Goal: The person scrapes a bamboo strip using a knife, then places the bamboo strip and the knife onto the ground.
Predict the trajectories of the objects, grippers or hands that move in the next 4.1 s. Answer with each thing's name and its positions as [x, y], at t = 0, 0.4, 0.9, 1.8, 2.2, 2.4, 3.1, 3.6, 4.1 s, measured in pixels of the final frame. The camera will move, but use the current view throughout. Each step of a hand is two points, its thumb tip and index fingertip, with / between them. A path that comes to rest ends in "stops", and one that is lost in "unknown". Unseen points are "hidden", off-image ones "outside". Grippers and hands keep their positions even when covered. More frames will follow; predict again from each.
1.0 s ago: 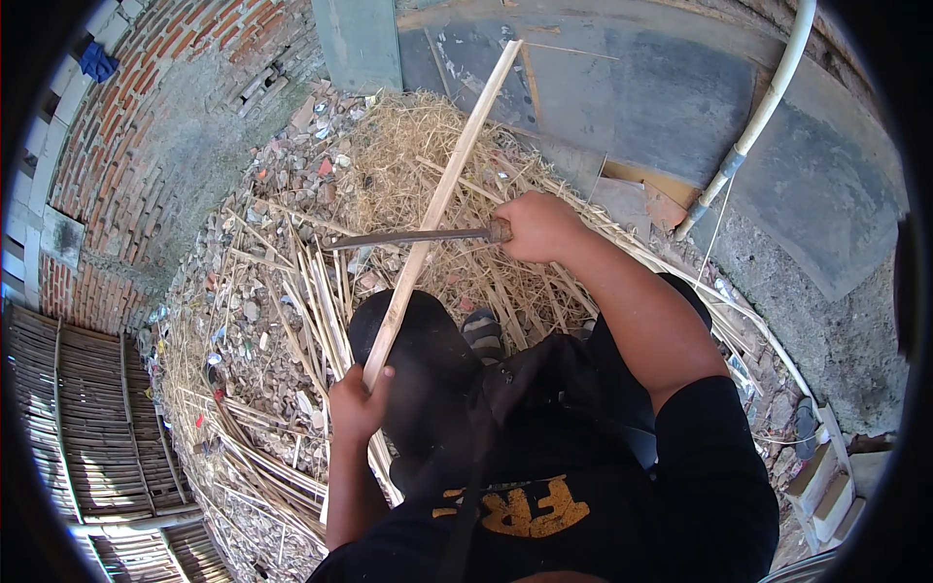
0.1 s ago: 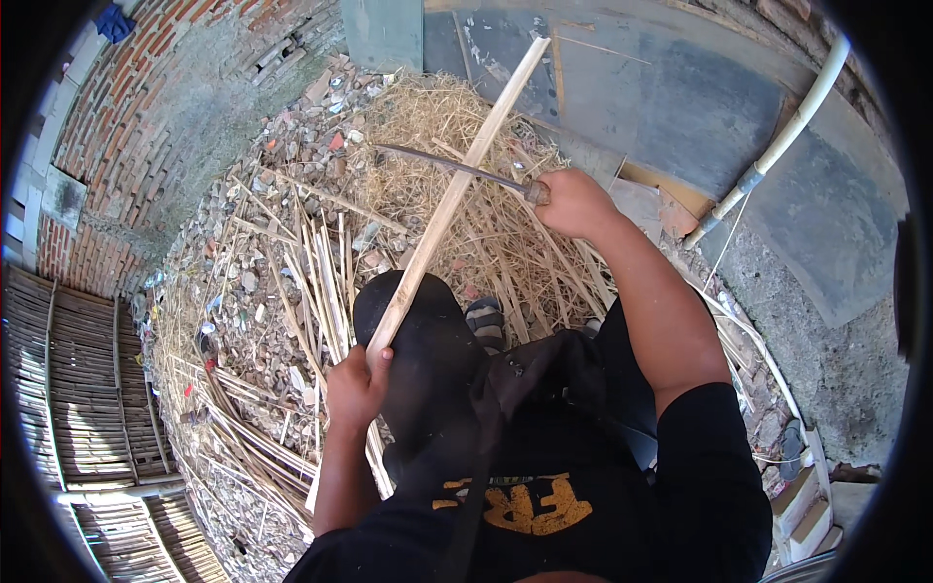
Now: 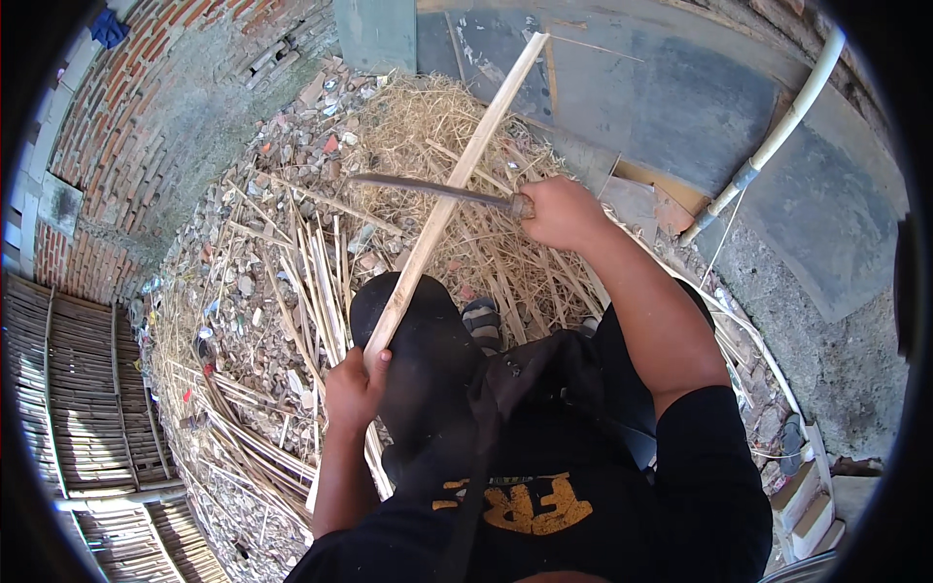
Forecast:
long pale bamboo strip: [432, 233] [439, 234] [444, 233] [445, 218] [443, 223] [448, 231] [446, 248] stops
long knife with wooden handle: [449, 191] [470, 170] [476, 167] [444, 234] [475, 157] [450, 221] [449, 212] [459, 211] [506, 128]
left hand: [387, 351]/[364, 374] [389, 347]/[364, 369] [388, 345]/[364, 365] [385, 347]/[363, 365] [382, 347]/[360, 365] [378, 354]/[355, 376] [385, 374]/[366, 395] stops
right hand: [532, 224]/[529, 204] [548, 202]/[543, 191] [550, 200]/[546, 188] [526, 219]/[525, 209] [548, 195]/[546, 182] [536, 210]/[529, 195] [539, 219]/[537, 205] [544, 219]/[540, 204] [564, 186]/[564, 171]

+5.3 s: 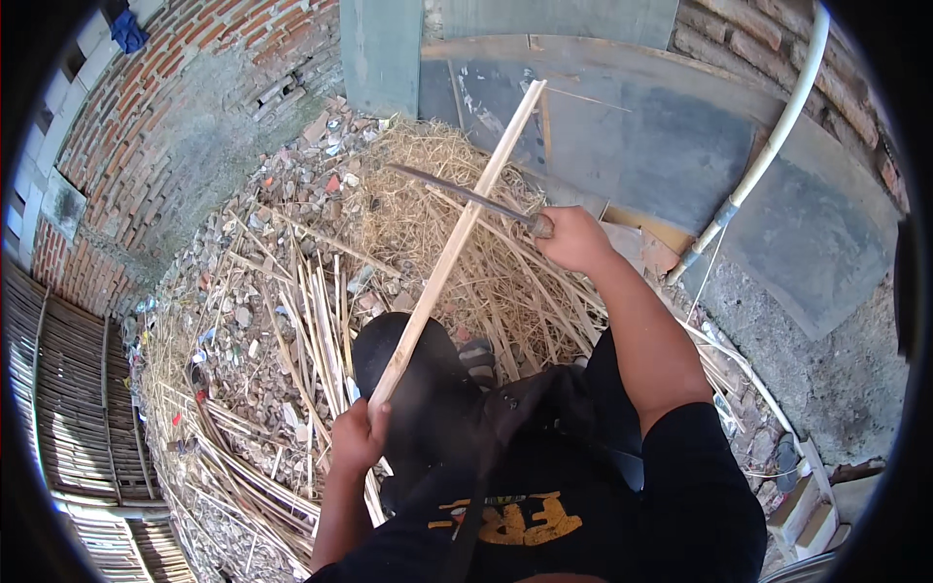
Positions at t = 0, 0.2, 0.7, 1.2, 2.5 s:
long pale bamboo strip: [439, 277] [445, 282] [458, 272] [344, 315] [322, 356]
long knife with wooden handle: [478, 200] [445, 295] [604, 142] [604, 153] [624, 113]
left hand: [387, 405]/[369, 422] [388, 403]/[369, 421] [388, 404]/[377, 416] [333, 418]/[328, 438] [353, 416]/[344, 417]
right hand: [542, 244]/[543, 229] [525, 265]/[525, 254] [589, 193]/[594, 196] [600, 206]/[607, 207] [619, 182]/[631, 189]

